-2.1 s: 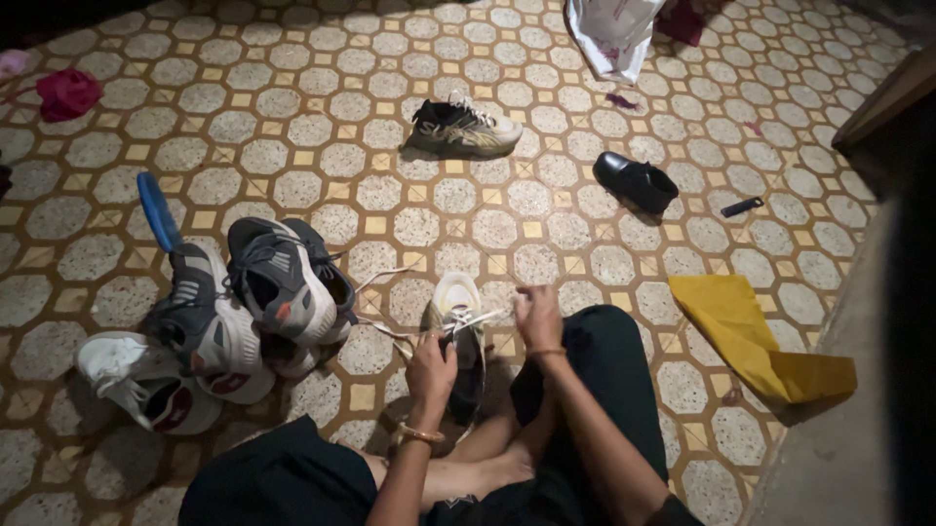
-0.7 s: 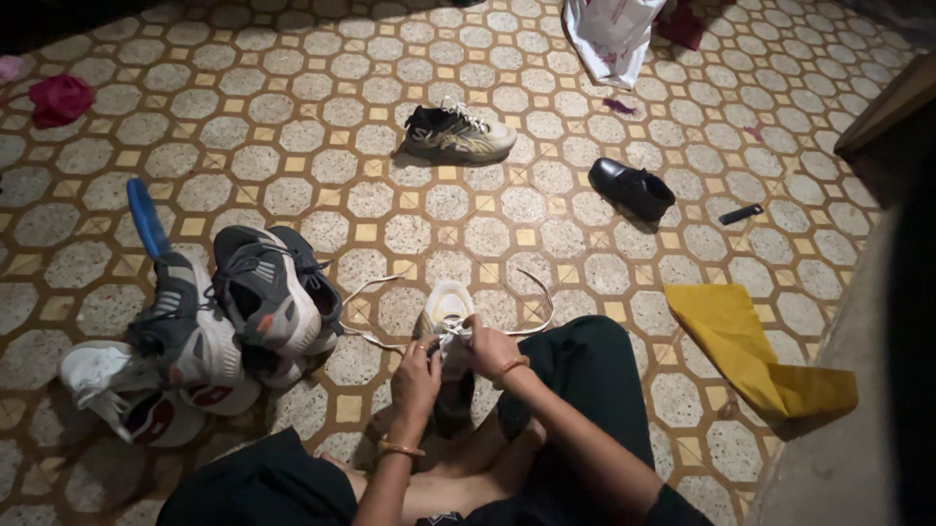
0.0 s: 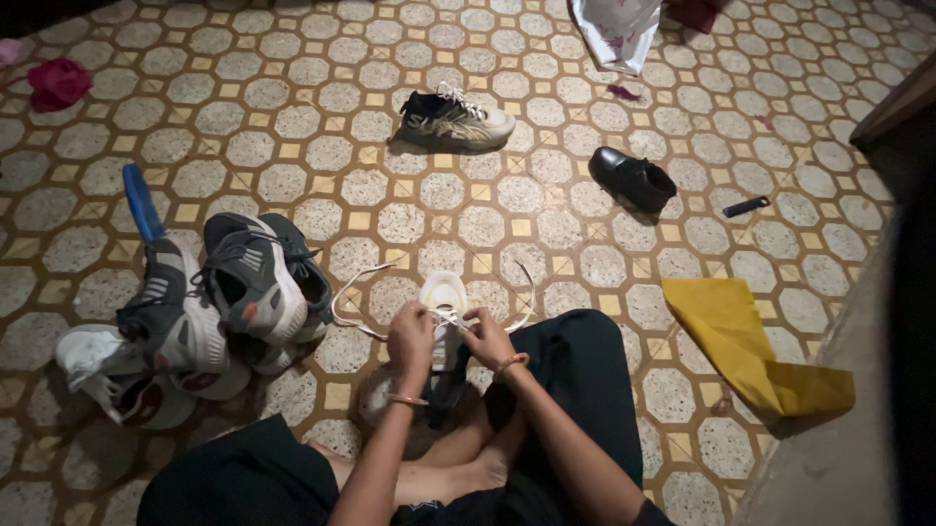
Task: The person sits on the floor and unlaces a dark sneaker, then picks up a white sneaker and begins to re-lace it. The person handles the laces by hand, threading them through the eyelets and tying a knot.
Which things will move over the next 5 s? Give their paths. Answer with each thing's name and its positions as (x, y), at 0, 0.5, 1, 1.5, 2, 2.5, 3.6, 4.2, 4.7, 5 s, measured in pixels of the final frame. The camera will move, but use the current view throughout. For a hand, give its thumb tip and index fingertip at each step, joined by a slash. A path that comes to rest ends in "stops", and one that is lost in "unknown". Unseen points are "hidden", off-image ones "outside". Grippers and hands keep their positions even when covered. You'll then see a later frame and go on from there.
white and black sneaker: (445, 348) (448, 343) (444, 348) (441, 350) (442, 352) (433, 349) (425, 351) (428, 350) stops
white shoelace: (448, 317) (452, 318) (439, 316) (399, 313) (416, 316) (435, 315) (420, 315) (449, 314) (442, 316) (441, 317)
left hand: (429, 314)/(422, 315) (442, 322)/(445, 316) (436, 323)/(431, 304) (319, 260)/(318, 264) (439, 351)/(428, 337) (419, 337)/(415, 331) (414, 340)/(413, 333) (419, 339)/(416, 332) (419, 340)/(416, 332) (426, 342)/(420, 328)
right hand: (463, 333)/(469, 319) (461, 331)/(467, 318) (461, 333)/(465, 319) (460, 334)/(463, 320) (446, 331)/(450, 326) (474, 314)/(477, 308) (430, 321)/(438, 318) (515, 280)/(529, 268) (457, 324)/(464, 319) (459, 324)/(463, 316)

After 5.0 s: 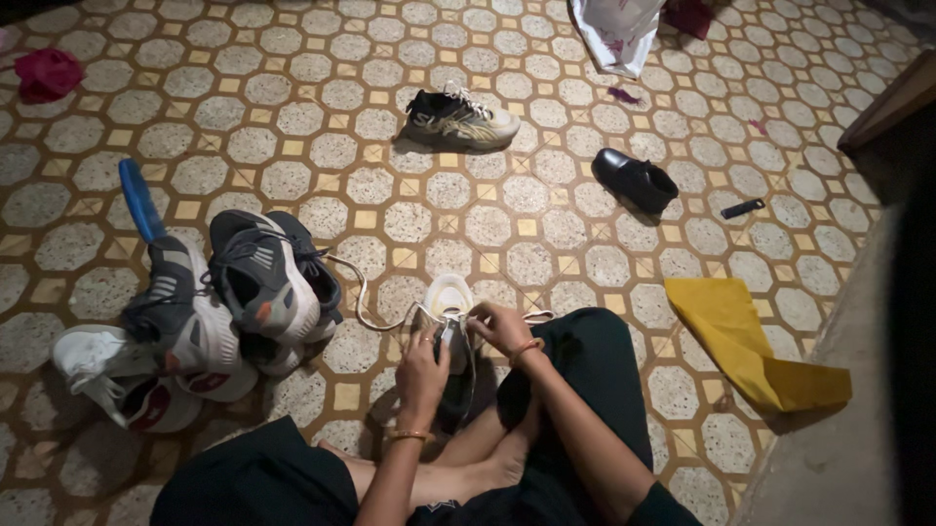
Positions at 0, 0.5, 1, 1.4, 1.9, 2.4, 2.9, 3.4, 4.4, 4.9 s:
white shoelace: (453, 316) (460, 320) (451, 313) (464, 318) (466, 320) (446, 303) (429, 300) (399, 319) (418, 315) (434, 316)
left hand: (443, 340)/(436, 327) (449, 317)/(450, 316) (427, 302)/(427, 300) (453, 312)/(454, 310) (458, 317)/(457, 314) (424, 303)/(431, 284) (398, 280)/(401, 282) (457, 310)/(459, 311) (449, 337)/(444, 333) (433, 333)/(431, 325)
right hand: (472, 322)/(474, 314) (464, 351)/(474, 315) (466, 334)/(479, 322) (470, 333)/(481, 322) (467, 335)/(476, 320) (464, 333)/(473, 315) (475, 329)/(483, 313) (476, 328)/(482, 313) (463, 329)/(463, 317) (490, 303)/(497, 297)

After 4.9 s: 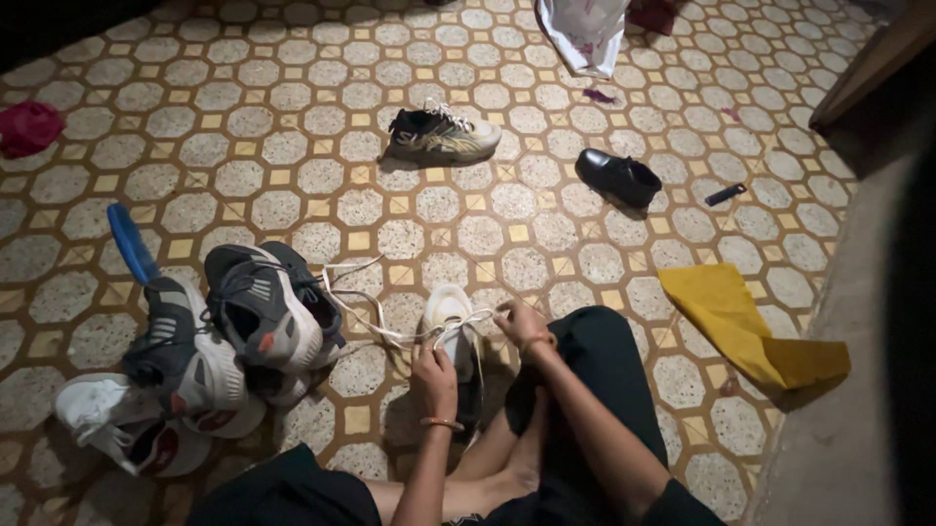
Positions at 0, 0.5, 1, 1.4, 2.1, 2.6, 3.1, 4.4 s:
white shoelace: (437, 329) (430, 328) (429, 336) (462, 324) (467, 317) (423, 327) (374, 314) (467, 295)
left hand: (438, 346)/(436, 338) (438, 351)/(436, 341) (441, 352)/(437, 343) (445, 348)/(443, 340) (449, 328)/(437, 326) (437, 321)/(439, 328) (290, 296)/(301, 302) (470, 270)/(467, 270)
right hand: (491, 311)/(498, 305) (473, 308)/(474, 305) (451, 335)/(455, 330) (563, 270)/(570, 268) (478, 299)/(484, 298) (469, 308)/(470, 304) (472, 303)/(475, 301) (495, 298)/(483, 297)

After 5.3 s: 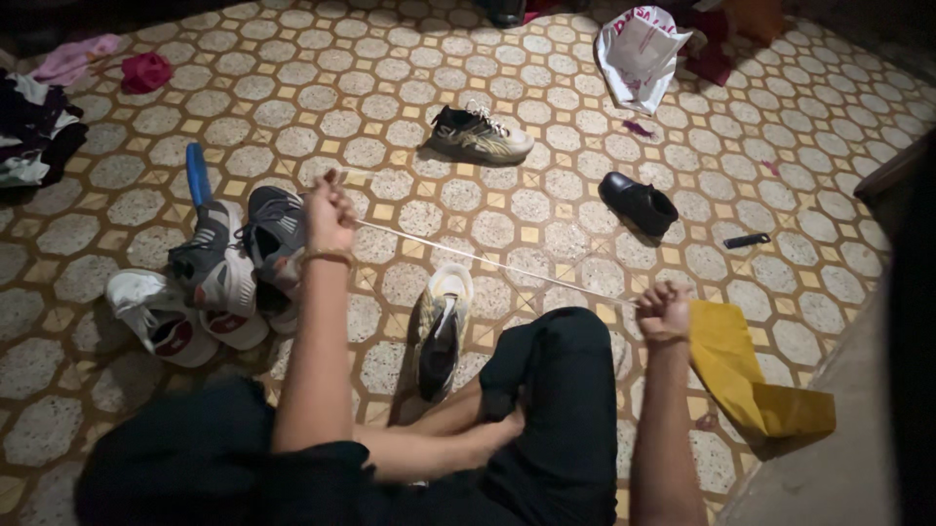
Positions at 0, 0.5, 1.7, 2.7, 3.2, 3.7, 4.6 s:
white shoelace: (490, 263) (479, 254) (542, 244) (545, 261) stops
left hand: (314, 176)/(332, 186) (257, 174)/(287, 176) (435, 295)/(435, 296) (432, 301)/(433, 294) (438, 310)/(439, 301) (435, 305)/(437, 297) (437, 281)/(434, 281)
right hand: (680, 268)/(673, 284) (748, 242)/(734, 243) (469, 267)/(474, 265) (447, 302)/(450, 296) (449, 302)/(455, 294) stops

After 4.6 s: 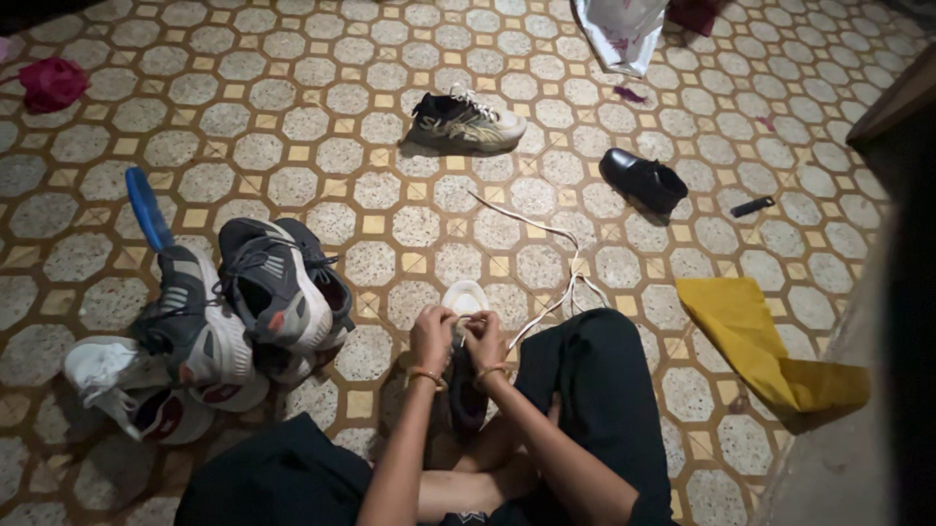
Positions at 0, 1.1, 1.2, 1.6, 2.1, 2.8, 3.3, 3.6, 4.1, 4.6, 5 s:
white shoelace: (567, 278) (492, 322) (502, 299) (522, 289) (463, 365) (393, 334) (416, 328) (418, 329) (412, 333) (415, 336) (494, 309)
left hand: (455, 315)/(451, 313) (479, 328)/(482, 330) (445, 316)/(454, 321) (408, 314)/(421, 316) (465, 328)/(479, 320) (241, 275)/(243, 273) (473, 315)/(468, 315) (471, 321)/(464, 322) (474, 324)/(472, 322) (476, 332)/(472, 323) (455, 337)/(441, 314)
right hand: (462, 328)/(476, 318) (531, 303)/(521, 293) (572, 287)/(561, 279) (669, 257)/(661, 253) (476, 343)/(472, 330) (477, 348)/(492, 317) (490, 334)/(486, 321) (486, 338)/(480, 322) (487, 321)/(481, 320) (478, 316)/(480, 316) (675, 239)/(669, 240)

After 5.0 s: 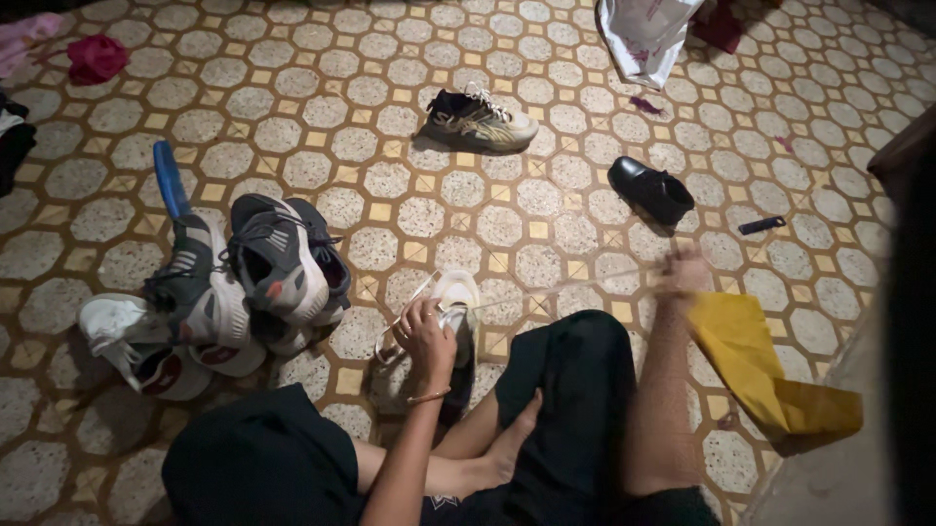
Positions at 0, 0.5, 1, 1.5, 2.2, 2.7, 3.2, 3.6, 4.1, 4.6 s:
white shoelace: (490, 302) (484, 317) (469, 314) (455, 312) (476, 291) (474, 302) (509, 248) (524, 286) (498, 244) (478, 185)
left hand: (446, 324)/(434, 300) (462, 309)/(464, 298) (438, 313)/(439, 308) (404, 307)/(401, 308) (478, 233)/(488, 213) (446, 235)/(442, 223) (461, 273)/(452, 248) (501, 251)/(494, 241) (484, 260)/(476, 245) (450, 303)/(446, 303)
right hand: (675, 245)/(670, 245) (531, 292)/(522, 290) (496, 315)/(510, 317) (503, 310)/(518, 312) (493, 325)/(471, 306) (472, 349)/(459, 328) (568, 228)/(566, 206) (525, 230)/(518, 231) (521, 166)/(495, 174) (522, 12)/(494, 27)

